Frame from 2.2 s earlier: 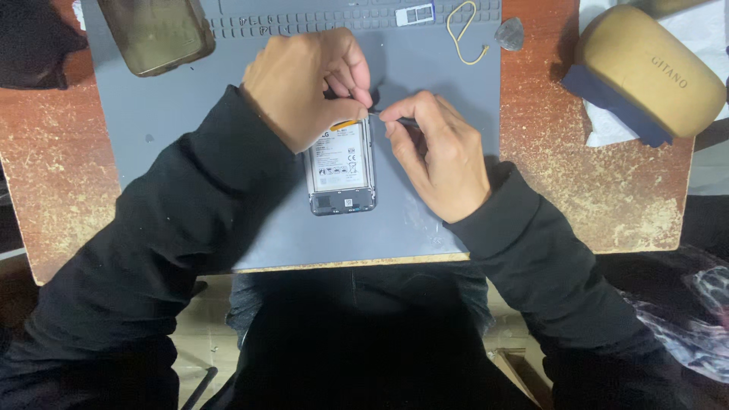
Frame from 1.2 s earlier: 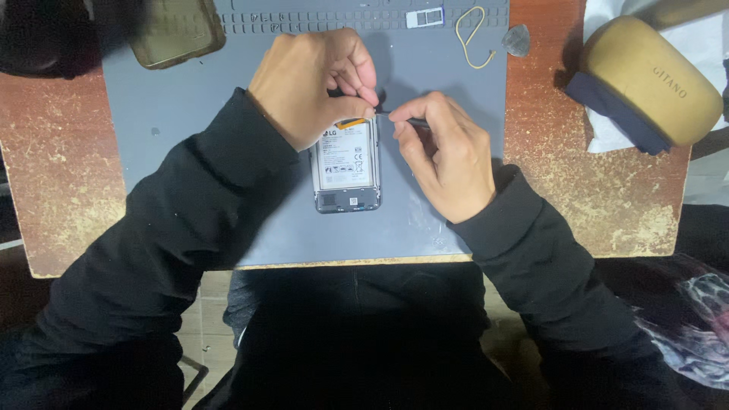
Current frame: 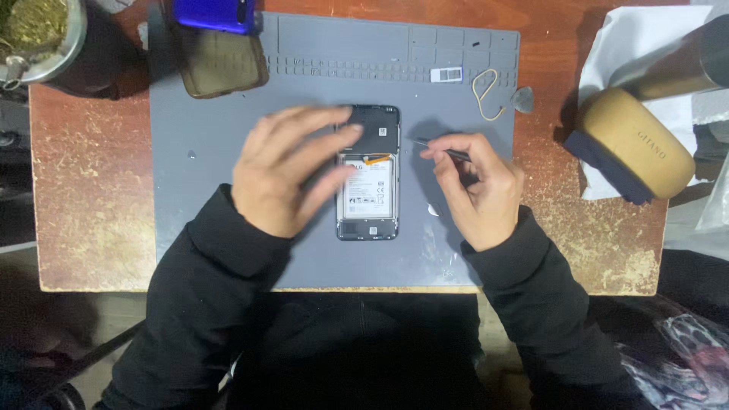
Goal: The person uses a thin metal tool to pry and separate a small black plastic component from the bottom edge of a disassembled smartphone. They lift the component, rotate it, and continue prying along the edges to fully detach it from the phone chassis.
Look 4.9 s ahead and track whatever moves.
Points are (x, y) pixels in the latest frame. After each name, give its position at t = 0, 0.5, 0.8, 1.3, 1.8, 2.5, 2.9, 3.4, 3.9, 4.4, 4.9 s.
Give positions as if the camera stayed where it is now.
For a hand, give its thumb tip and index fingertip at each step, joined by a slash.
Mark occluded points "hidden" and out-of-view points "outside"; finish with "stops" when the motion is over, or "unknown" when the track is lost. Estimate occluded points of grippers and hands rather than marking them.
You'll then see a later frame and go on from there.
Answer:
thin metal pry tool with black handle: (452, 154) (470, 154) (457, 153) (455, 157) (438, 133) (419, 128) (425, 131) (429, 157) (427, 163) (426, 158) (437, 167)
left hand: (358, 169)/(356, 129) (335, 180)/(298, 215) (330, 159)/(296, 202) (333, 165)/(297, 201) (335, 168)/(301, 201) (335, 168)/(303, 199) (341, 166)/(307, 195) (388, 162)/(384, 152) (386, 147)/(388, 154) (392, 145)/(387, 153) (390, 152)/(391, 154)
right hand: (440, 151)/(435, 151) (453, 143)/(452, 141) (439, 146)/(441, 143) (442, 150)/(444, 146) (437, 150)/(423, 153) (408, 155)/(411, 152) (406, 148)/(412, 148) (403, 160)/(404, 158) (402, 159)/(402, 161) stops

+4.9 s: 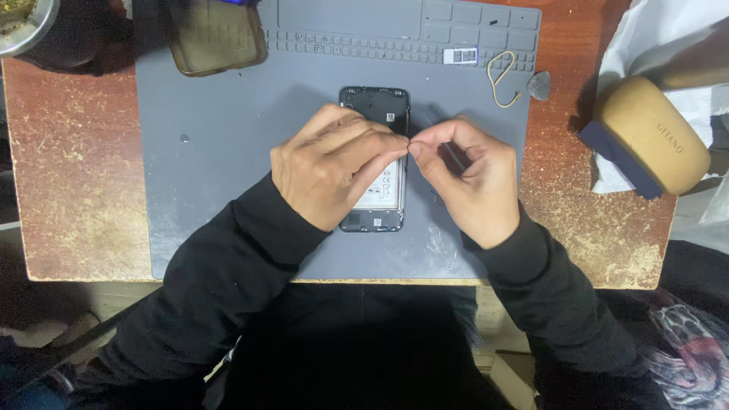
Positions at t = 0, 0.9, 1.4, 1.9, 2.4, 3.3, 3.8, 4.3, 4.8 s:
thin metal pry tool with black handle: (449, 156) (433, 124) (433, 122) (432, 117) (433, 121) (439, 137) (455, 133) (439, 117) (445, 110)
left hand: (400, 140)/(401, 142) (393, 139)/(389, 136) (391, 139)/(389, 133) (392, 136)/(389, 132) (389, 140)/(392, 143) (386, 134)/(398, 135) (392, 135)/(399, 134) (392, 125)/(393, 118) (379, 116)/(377, 109)
right hand: (417, 143)/(416, 148) (417, 133)/(416, 139) (417, 130)/(415, 133) (418, 126)/(414, 131) (422, 125)/(416, 132) (417, 131)/(415, 125) (430, 131)/(426, 115) (417, 140)/(426, 137) (421, 144)/(428, 135)

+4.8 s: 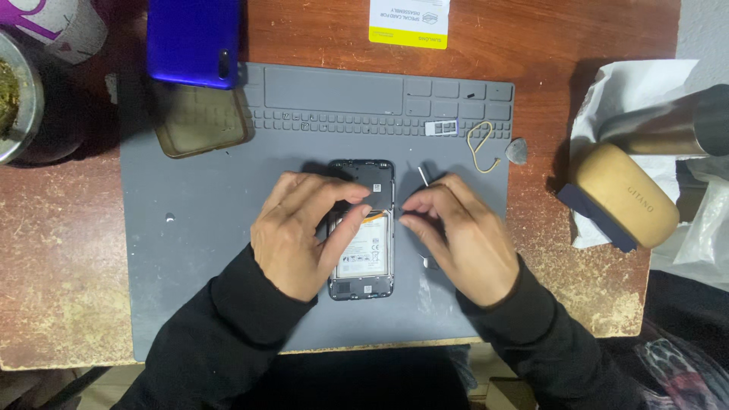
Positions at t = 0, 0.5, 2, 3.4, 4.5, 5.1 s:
thin metal pry tool with black handle: (428, 186) (422, 181) (411, 224) (457, 219) (447, 215) (429, 217)
left hand: (364, 203)/(362, 196) (373, 216)/(370, 209) (398, 234)/(398, 234) (385, 213)/(383, 217) (392, 213)/(385, 213) (392, 214)/(385, 212)
right hand: (406, 218)/(412, 208) (405, 214)/(413, 211) (403, 228)/(392, 237) (441, 208)/(426, 209) (440, 220)/(438, 207) (430, 222)/(428, 221)

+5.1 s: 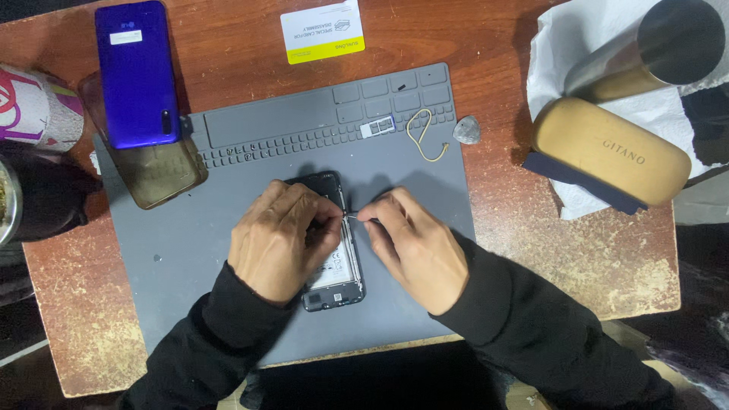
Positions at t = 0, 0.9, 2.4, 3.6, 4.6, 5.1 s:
thin metal pry tool with black handle: (364, 216) (361, 216) (364, 214) (352, 219) (335, 222) (342, 218)
left hand: (338, 219)/(329, 219) (337, 222)/(332, 218) (293, 209)/(294, 212) (296, 201)/(289, 200) (294, 204)/(286, 204) (291, 208)/(284, 209)
right hand: (366, 222)/(364, 221) (368, 221)/(362, 218) (360, 215)/(357, 211) (346, 214)/(341, 221) (331, 219)/(340, 219) (341, 217)/(357, 215)

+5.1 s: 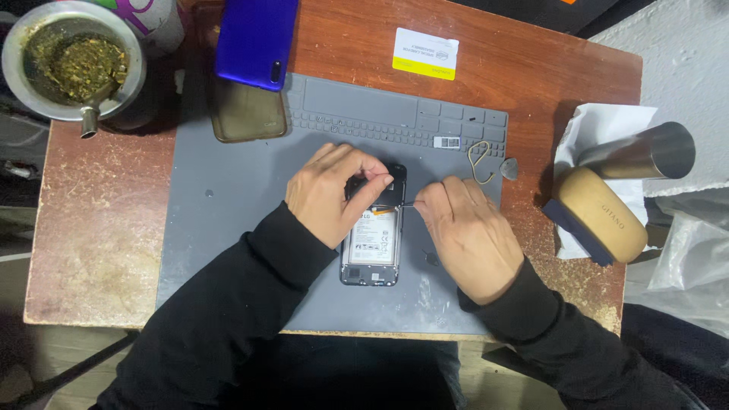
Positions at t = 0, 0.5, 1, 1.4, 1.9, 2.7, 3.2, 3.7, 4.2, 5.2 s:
left hand: (387, 180)/(379, 179) (386, 180)/(379, 179) (387, 182)/(377, 180) (384, 182)/(377, 182) (386, 183)/(377, 182) (384, 181)/(375, 181) (327, 144)/(317, 144) (314, 137)/(312, 132) (325, 118)/(321, 128) (336, 176)/(338, 175)
right hand: (419, 202)/(428, 205) (423, 211)/(420, 207) (421, 211)/(431, 213) (421, 210)/(429, 214) (418, 207)/(428, 209) (418, 206)/(429, 210) (414, 212)/(425, 207) (409, 215)/(428, 210) (410, 211)/(429, 213) (428, 212)/(444, 215)

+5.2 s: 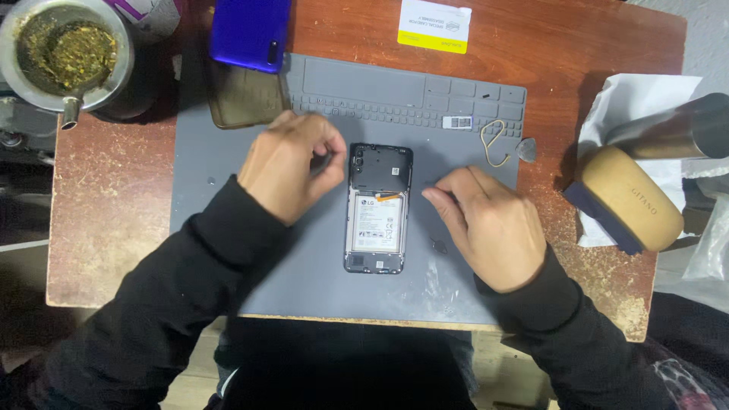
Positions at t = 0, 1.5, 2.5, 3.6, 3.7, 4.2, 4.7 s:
thin metal pry tool with black handle: (431, 186) (430, 159) (386, 188) (395, 156) (390, 155) (383, 152) (384, 151)
left hand: (334, 158)/(335, 157) (340, 167)/(340, 166) (345, 138)/(348, 136) (351, 138)/(349, 144) stops
right hand: (430, 194)/(448, 198) (436, 161)/(431, 160) (393, 194)/(404, 198) (387, 156)/(381, 154) stops

